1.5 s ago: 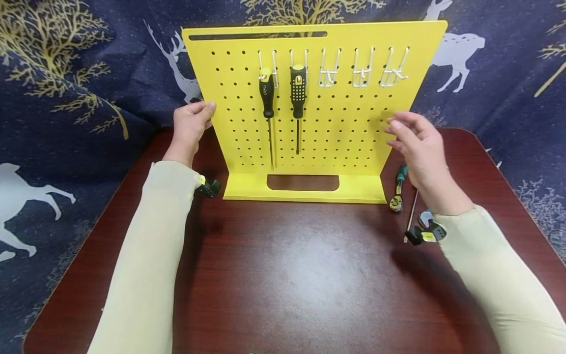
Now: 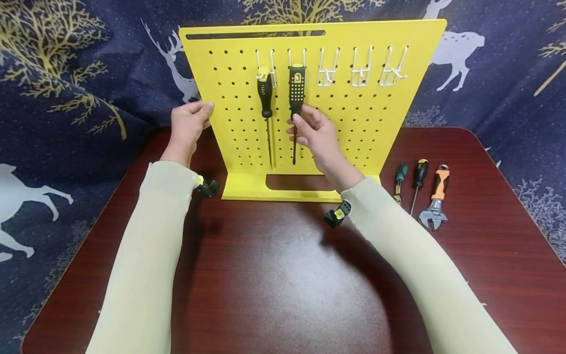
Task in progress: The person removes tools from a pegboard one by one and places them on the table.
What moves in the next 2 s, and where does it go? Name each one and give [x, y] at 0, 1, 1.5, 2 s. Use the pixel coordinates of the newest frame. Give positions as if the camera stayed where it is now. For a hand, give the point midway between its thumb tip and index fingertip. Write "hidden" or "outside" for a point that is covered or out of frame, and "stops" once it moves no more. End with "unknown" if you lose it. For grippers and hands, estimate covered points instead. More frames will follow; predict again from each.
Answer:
screwdriver with yellow-dotted black handle: [296, 105] [296, 110] [300, 110] [321, 120]
right hand: [293, 111] [294, 119] [298, 121] [318, 131]

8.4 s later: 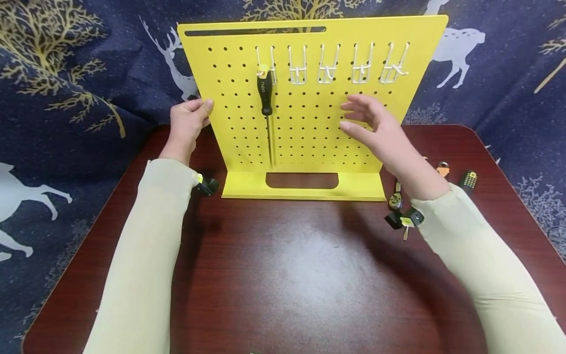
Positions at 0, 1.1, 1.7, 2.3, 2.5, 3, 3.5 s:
long screwdriver with black handle and yellow cap: [266, 107] [266, 105] [266, 109] [259, 114] [257, 115] [262, 117] [315, 130]
right hand: [343, 108] [261, 103] [261, 107] [253, 112] [252, 113] [258, 116] [305, 131]

